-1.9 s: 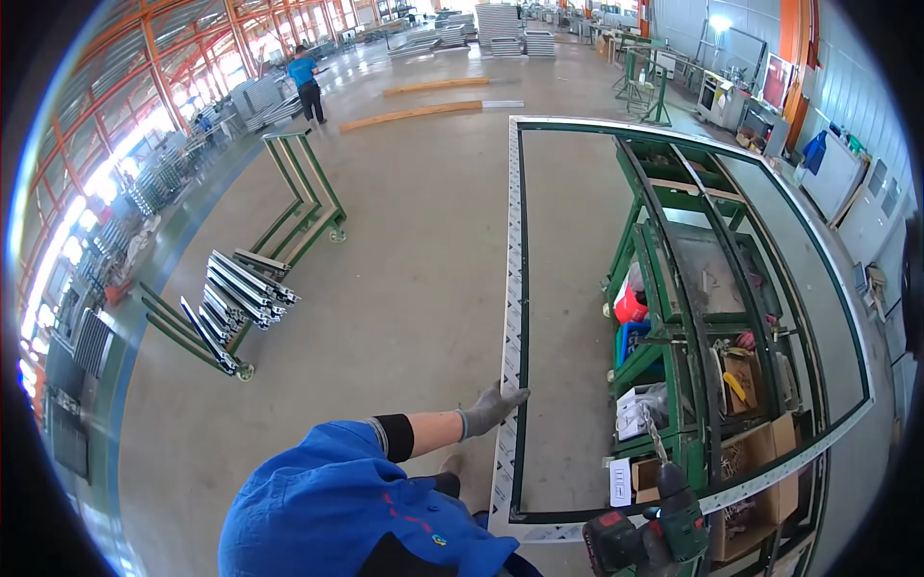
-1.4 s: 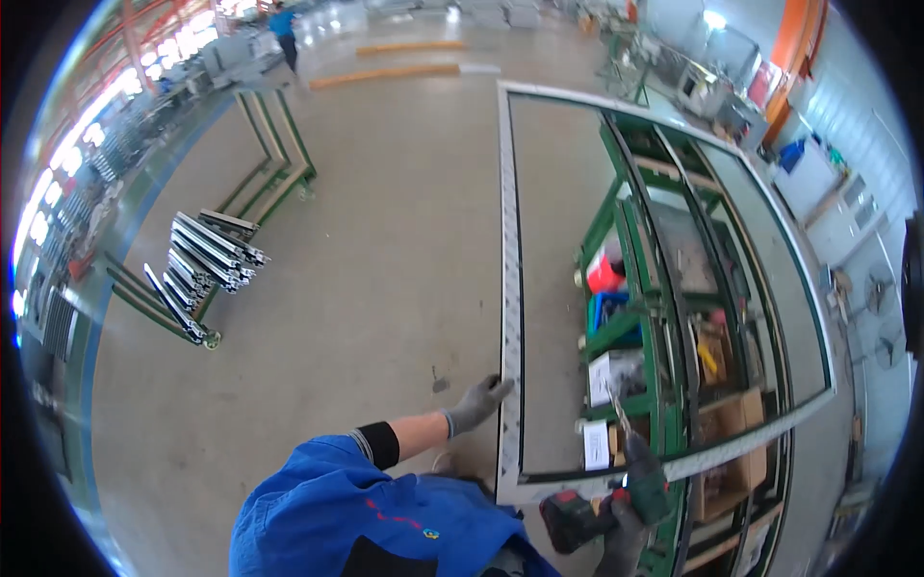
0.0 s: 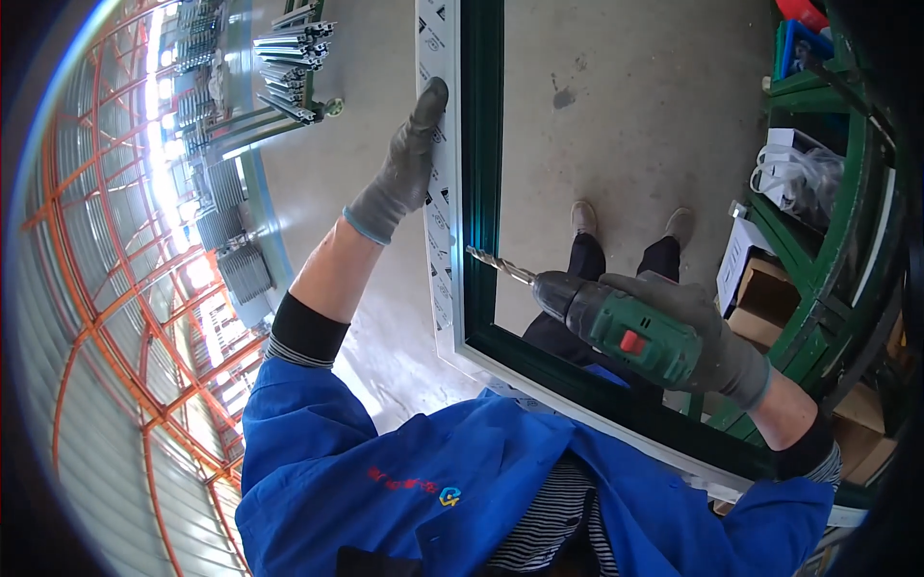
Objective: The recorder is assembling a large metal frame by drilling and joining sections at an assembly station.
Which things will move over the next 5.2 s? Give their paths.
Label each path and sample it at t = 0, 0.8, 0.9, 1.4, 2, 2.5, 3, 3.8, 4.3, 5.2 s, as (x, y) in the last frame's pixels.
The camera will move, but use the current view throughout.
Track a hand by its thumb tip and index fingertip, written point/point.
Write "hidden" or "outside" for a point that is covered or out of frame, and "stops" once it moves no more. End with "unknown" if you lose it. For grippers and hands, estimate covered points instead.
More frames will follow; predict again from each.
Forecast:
green cordless drill: (621, 326) (597, 330) (595, 333) (598, 328) (593, 335) (596, 337) (594, 337) (597, 326) (595, 321) (587, 322)
large green and white metal frame: (462, 151) (460, 134) (460, 134) (456, 137) (454, 134) (459, 127) (457, 127) (459, 122) stops
right hand: (624, 352)/(609, 282) (599, 364)/(587, 279) (597, 371)/(587, 278) (600, 353)/(587, 283) (600, 355)/(580, 287) (597, 352)/(582, 286) (597, 356)/(580, 281) (598, 350)/(579, 277) (598, 348)/(577, 274) (592, 336)/(572, 267)

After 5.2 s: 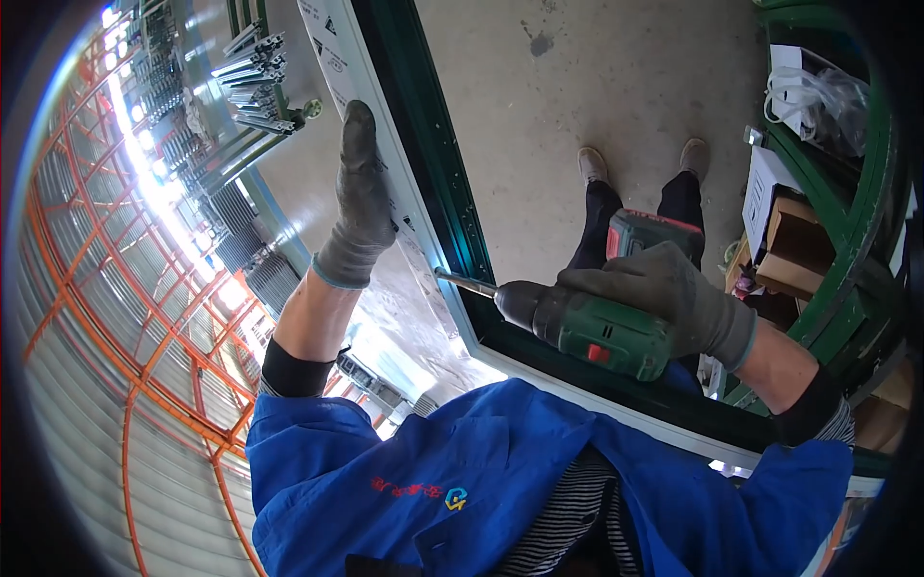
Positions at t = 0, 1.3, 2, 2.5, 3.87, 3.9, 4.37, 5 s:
green cordless drill: (596, 329) (594, 322) (590, 324) (589, 309) (710, 513) (711, 519) (750, 540) (758, 527)
large green and white metal frame: (400, 130) (396, 132) (391, 122) (400, 122) (157, 152) (134, 165) hidden hidden
left hand: (356, 107)/(422, 96) (351, 111)/(415, 98) (348, 112)/(410, 97) (358, 107)/(422, 96) (592, 388)/(641, 372) (604, 396)/(656, 380) (655, 375)/(710, 380) (662, 375)/(711, 377)
right hand: (605, 341)/(571, 269) (597, 335)/(562, 274) (598, 337)/(559, 273) (598, 334)/(562, 268) (686, 514)/(707, 525) (687, 521)/(710, 529) (731, 542)/(752, 550) (747, 524)/(750, 546)

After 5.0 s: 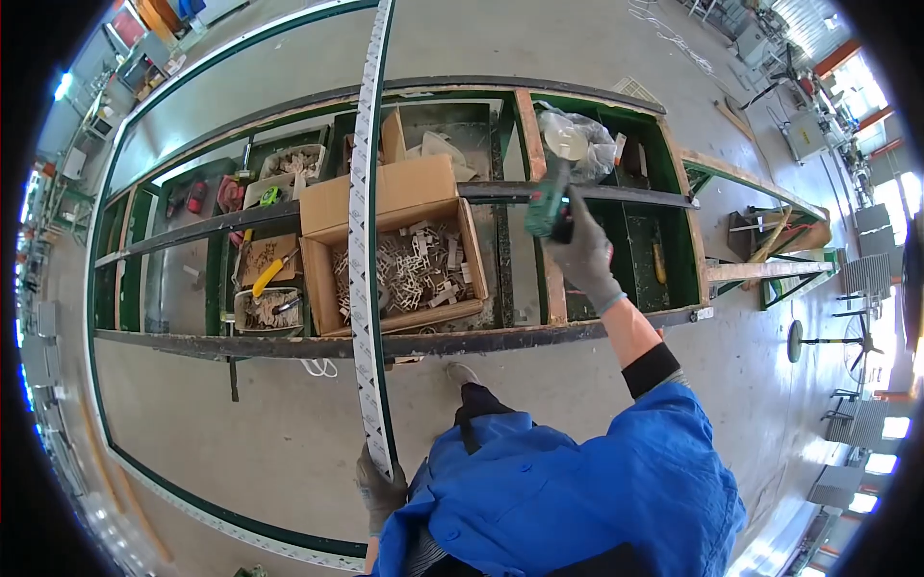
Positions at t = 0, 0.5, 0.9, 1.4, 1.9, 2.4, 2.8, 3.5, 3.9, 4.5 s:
green cordless drill: (549, 205) (601, 210) (592, 210) (581, 228) stops
large green and white metal frame: (202, 512) (212, 516) (213, 525) (252, 542) (240, 550) (236, 570) outside (183, 563) (156, 549) (140, 527)
left hand: (394, 464)/(367, 443) (394, 465)/(365, 444) (403, 475)/(371, 457) (426, 522)/(387, 512) (381, 545)/(360, 563) outside outside outside outside (201, 576)/(191, 567)
right hand: (548, 234)/(571, 184) (580, 225)/(612, 202) (584, 235)/(606, 204) (510, 236)/(508, 216) (362, 234)/(367, 236) (383, 340)/(384, 338) (403, 473)/(403, 469) (359, 553)/(362, 550) (318, 575)/(322, 573) outside

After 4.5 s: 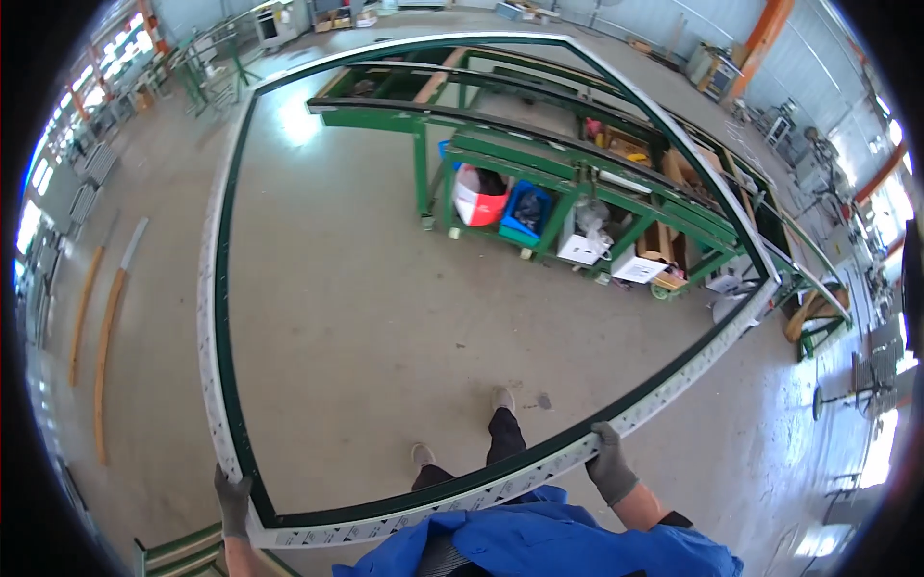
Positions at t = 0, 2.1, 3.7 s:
large green and white metal frame: (214, 310) (301, 109) (450, 72)
left hand: (247, 480)/(233, 457) (290, 229)/(292, 208) (471, 293)/(445, 269)
right hand: (594, 425)/(594, 428) (441, 311)/(441, 318) (730, 360)/(710, 345)

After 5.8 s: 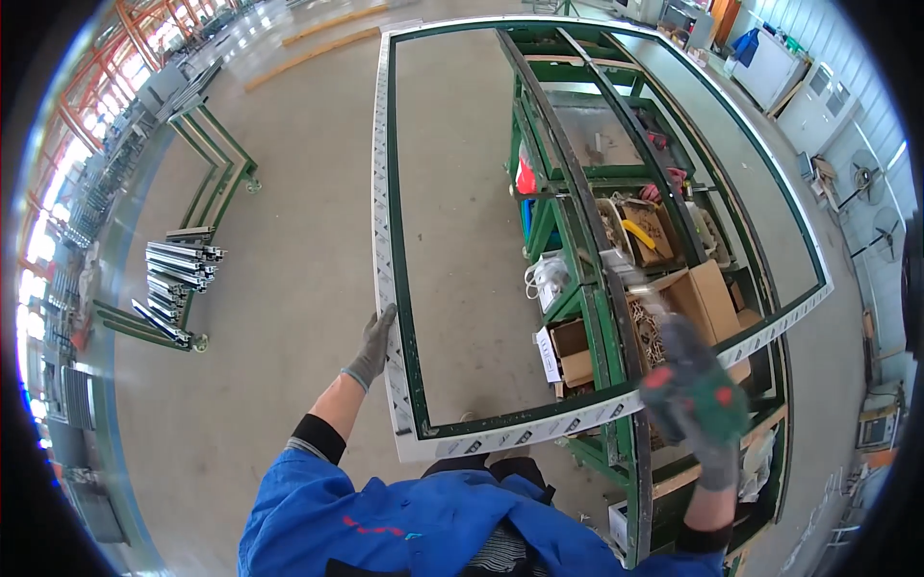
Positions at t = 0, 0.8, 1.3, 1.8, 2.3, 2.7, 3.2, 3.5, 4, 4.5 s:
green cordless drill: (696, 384) (526, 355) (504, 390) (496, 408) (493, 389) (500, 333) (499, 324) (491, 358) (489, 343) (449, 269)
large green and white metal frame: (385, 231) (394, 263) (393, 294) (392, 296) (392, 282) (388, 263) (397, 276) stops
left hand: (392, 308)/(396, 309) (389, 268)/(383, 269) (383, 268)/(394, 283) (382, 267)/(394, 281) (377, 266)/(392, 281) (367, 272)/(388, 281) (383, 328)/(411, 337) (386, 353)/(409, 359) (419, 407)/(438, 404) (368, 368)/(385, 367)
right hand: (677, 392)/(686, 333) (523, 358)/(503, 339) (509, 373)/(488, 354) (508, 387)/(481, 361) (504, 367)/(482, 342) (500, 336)/(490, 320) (492, 345)/(486, 334) (471, 371)/(481, 348) (481, 360)/(493, 338) (464, 280)/(478, 269)

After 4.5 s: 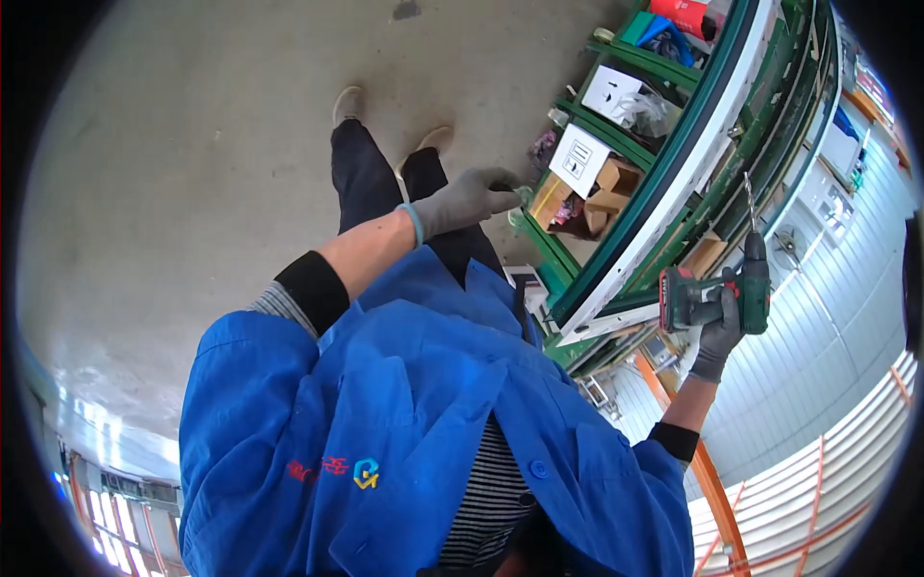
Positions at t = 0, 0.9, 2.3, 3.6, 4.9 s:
green cordless drill: (736, 288) (713, 248) (750, 140) (752, 135) (751, 120)
large green and white metal frame: (715, 115) (715, 115) (801, 35) (802, 44) (799, 35)
left hand: (520, 203)/(519, 188) (672, 21)/(647, 10) unknown
right hand: (728, 290)/(730, 272) (705, 255)/(713, 241) (750, 156)/(751, 124) (755, 154)/(752, 120) (751, 140)/(753, 110)

